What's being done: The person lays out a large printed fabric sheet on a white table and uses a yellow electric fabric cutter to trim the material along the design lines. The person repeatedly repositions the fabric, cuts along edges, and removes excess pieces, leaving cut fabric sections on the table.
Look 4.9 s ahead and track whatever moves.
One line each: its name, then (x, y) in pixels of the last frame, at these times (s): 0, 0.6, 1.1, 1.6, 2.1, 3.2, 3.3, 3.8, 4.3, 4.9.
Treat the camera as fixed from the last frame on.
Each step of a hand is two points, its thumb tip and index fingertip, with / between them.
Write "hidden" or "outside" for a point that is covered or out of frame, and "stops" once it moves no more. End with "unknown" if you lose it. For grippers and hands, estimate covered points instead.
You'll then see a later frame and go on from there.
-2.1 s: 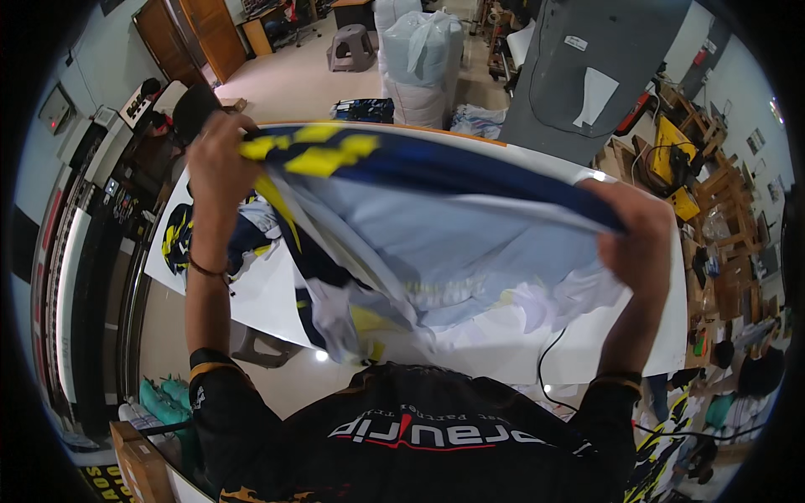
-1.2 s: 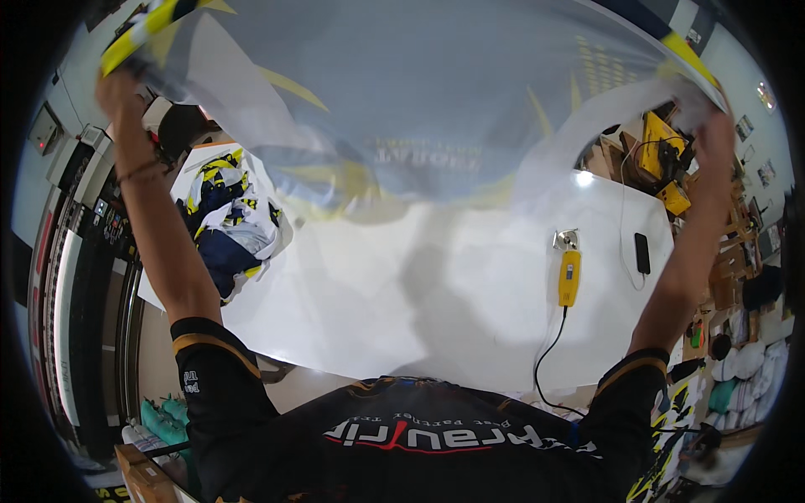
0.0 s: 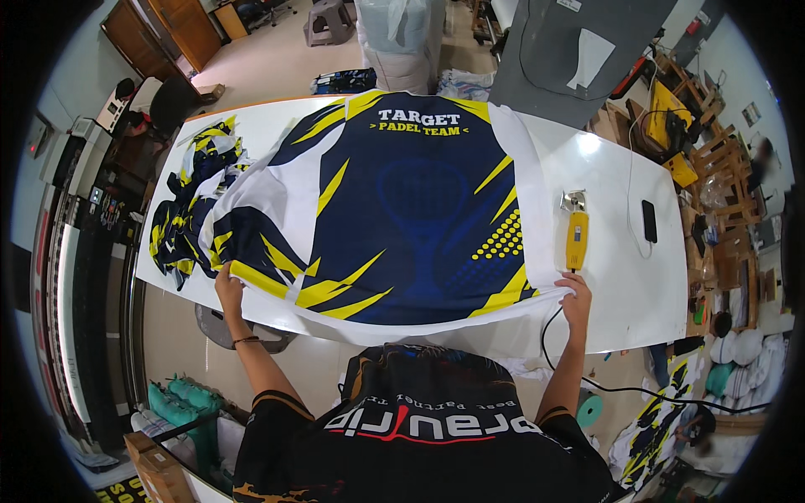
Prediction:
navy and yellow printed fabric sheet: (390, 214) (411, 137) (411, 105) (422, 99) (415, 120) (415, 200) (410, 183) (388, 197) (384, 204) (387, 211)
yellow electric fabric cutter: (576, 233) (576, 233) (576, 233) (576, 233) (576, 233) (576, 233) (576, 233) (576, 233) (576, 233) (585, 216)
left hand: (234, 279)/(235, 262) (132, 114)/(140, 113) (109, 100)/(113, 113) (97, 106)/(103, 112) (113, 79)/(121, 75) (189, 249)/(188, 233) (209, 257)/(210, 235) (271, 263)/(259, 252) (350, 294)/(302, 267) (383, 300)/(346, 267)
right hand: (572, 295)/(560, 283) (680, 133)/(670, 135) (712, 106)/(702, 110) (742, 110)/(723, 107) (716, 83)/(703, 87) (634, 317)/(625, 313) (606, 307)/(599, 298) (535, 303)/(536, 291) (513, 315)/(515, 310) (566, 237)/(575, 243)

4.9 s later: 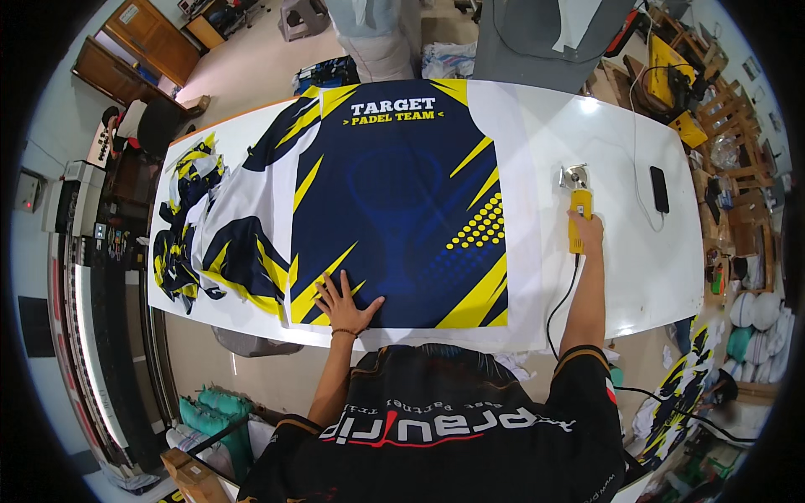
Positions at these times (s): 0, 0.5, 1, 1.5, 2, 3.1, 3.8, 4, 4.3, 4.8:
navy and yellow printed fabric sheet: (371, 201) (371, 201) (371, 201) (371, 201) (371, 201) (371, 201) (371, 201) (370, 211) (370, 236) (370, 245)
yellow electric fabric cutter: (579, 210) (552, 331) (514, 399) (503, 392) (497, 376) (445, 204) (469, 124) (477, 127) (478, 185) (480, 292)
left hand: (382, 300)/(341, 270) (356, 307)/(320, 295) (357, 308)/(336, 289) (357, 308)/(339, 292) (358, 307)/(340, 293) (359, 314)/(342, 300) (411, 287)/(402, 264) (427, 304)/(429, 277) (403, 344)/(407, 322) (395, 319)/(387, 315)
right hand: (570, 213)/(581, 218) (543, 334)/(557, 323) (504, 402)/(531, 386) (506, 388)/(535, 365) (511, 368)/(538, 345) (519, 257)/(540, 232) (512, 170)/(529, 152) (513, 168)/(528, 153) (526, 231)/(540, 217) (527, 318)/(547, 289)

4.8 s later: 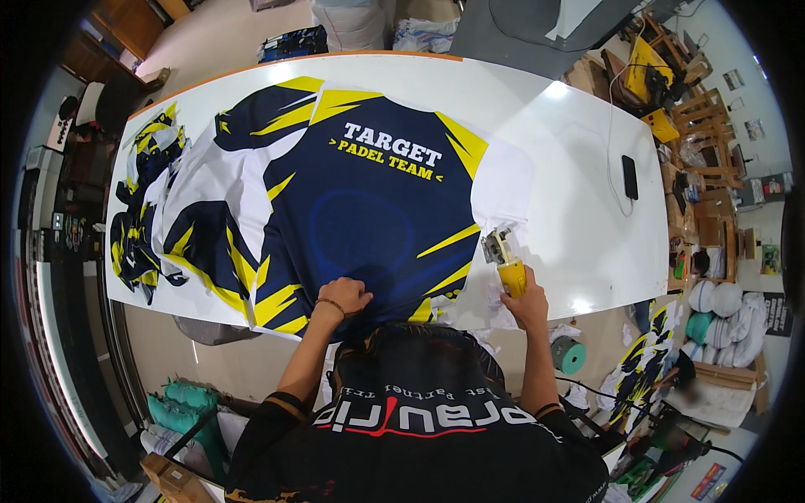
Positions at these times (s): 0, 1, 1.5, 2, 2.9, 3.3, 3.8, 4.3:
navy and yellow printed fabric sheet: (340, 220) (335, 217) (338, 215) (337, 214) (312, 226) stops
yellow electric fabric cutter: (508, 269) (494, 232) (490, 207) (503, 164) (518, 296) (508, 274) (500, 251) (475, 209)
left hand: (370, 298)/(361, 294) (365, 310)/(355, 301) (368, 310)/(357, 302) (373, 310)/(363, 296) (364, 317)/(355, 315) (378, 285)/(368, 279) stops
right hand: (504, 295)/(523, 266) (491, 257)/(508, 236) (479, 223)/(503, 217) (491, 173)/(516, 174) (508, 313)/(524, 299) (507, 296)/(524, 279) (502, 276)/(516, 255) (479, 236)/(493, 211)

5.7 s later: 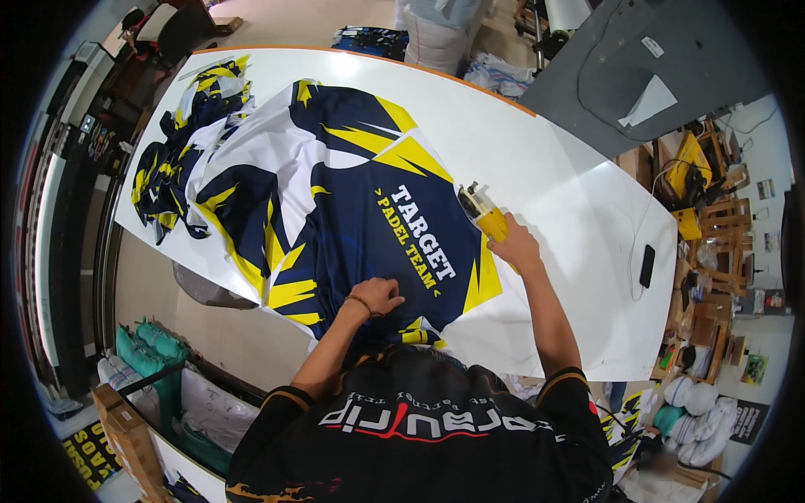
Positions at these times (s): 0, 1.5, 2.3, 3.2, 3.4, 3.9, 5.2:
navy and yellow printed fabric sheet: (350, 224) (345, 226) (350, 210) (327, 208) (336, 207) stops
yellow electric fabric cutter: (487, 219) (464, 168) (466, 170) (603, 285) (600, 293) stops
white fabric offcuts: (497, 329) (497, 329) (497, 329) (497, 329) (497, 329) (537, 289) (528, 375)
left hand: (402, 300)/(392, 297) (404, 303)/(395, 298) (397, 293)/(381, 284) (364, 238)/(356, 236) (380, 251)/(373, 244) (399, 304)/(391, 270) (385, 330)/(381, 312)
right hand: (490, 246)/(505, 216) (472, 195)/(481, 169) (462, 194)/(475, 181) (582, 287)/(597, 291) (512, 247)/(529, 235) (467, 301)/(466, 295) (480, 314)/(486, 316)

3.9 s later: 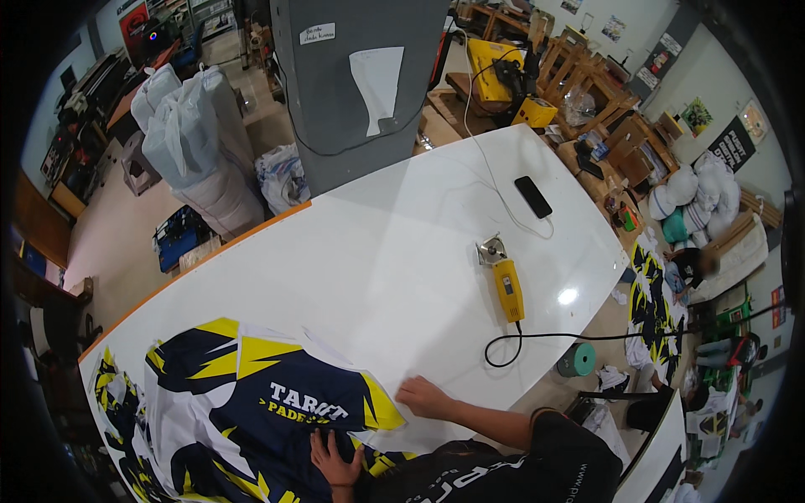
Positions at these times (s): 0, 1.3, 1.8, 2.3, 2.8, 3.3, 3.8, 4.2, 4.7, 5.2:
navy and yellow printed fabric sheet: (252, 421) (252, 421) (254, 423) (323, 387) (314, 364) (352, 352) (385, 447) (302, 351) (293, 352) (322, 322)
white fabric offcuts: (413, 405) (445, 416) (445, 422) hidden hidden hidden hidden hidden hidden hidden
left hand: (361, 448)/(330, 433) (369, 475)/(353, 466) (348, 455)/(342, 446) (406, 444)/(406, 435) (336, 402)/(340, 392) (308, 360)/(313, 350) (144, 478)/(136, 454) (76, 369)/(75, 344) (127, 461)/(131, 434) (239, 444)/(240, 440)
right hand: (404, 402)/(398, 399) (423, 403)/(430, 399) (414, 420)/(418, 406) (377, 431)/(367, 415) (377, 394)/(357, 385) (393, 382)/(374, 379) (589, 389)/(573, 370) (512, 146)/(488, 129) (556, 216)/(541, 201) (463, 296)/(467, 294)

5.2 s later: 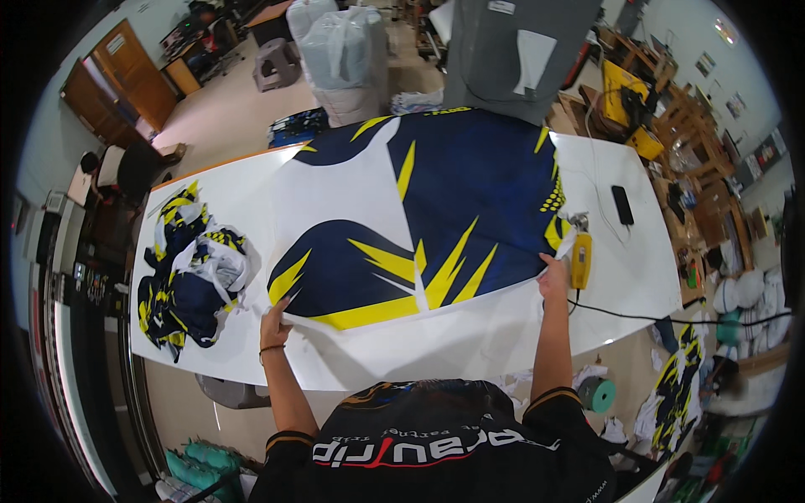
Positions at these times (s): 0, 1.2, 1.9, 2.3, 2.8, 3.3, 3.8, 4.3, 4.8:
navy and yellow printed fabric sheet: (421, 220) (419, 242) (428, 260) stops
yellow electric fabric cutter: (581, 254) (539, 288) (548, 313) (535, 355) (502, 404) (499, 394) (494, 386) (485, 364) (476, 334)
left hand: (282, 300)/(285, 299) (331, 341)/(284, 322) (377, 391)/(323, 375) (346, 363)/(314, 337) (316, 348)/(289, 333) (315, 348)/(292, 335) stops
right hand: (542, 252)/(545, 253) (529, 302)/(543, 291) (539, 326)/(558, 316) (525, 372)/(546, 350) (498, 422)/(520, 397) (495, 410)/(517, 387) (492, 402)/(513, 377) (487, 381)/(505, 356) (479, 353)/(496, 327)

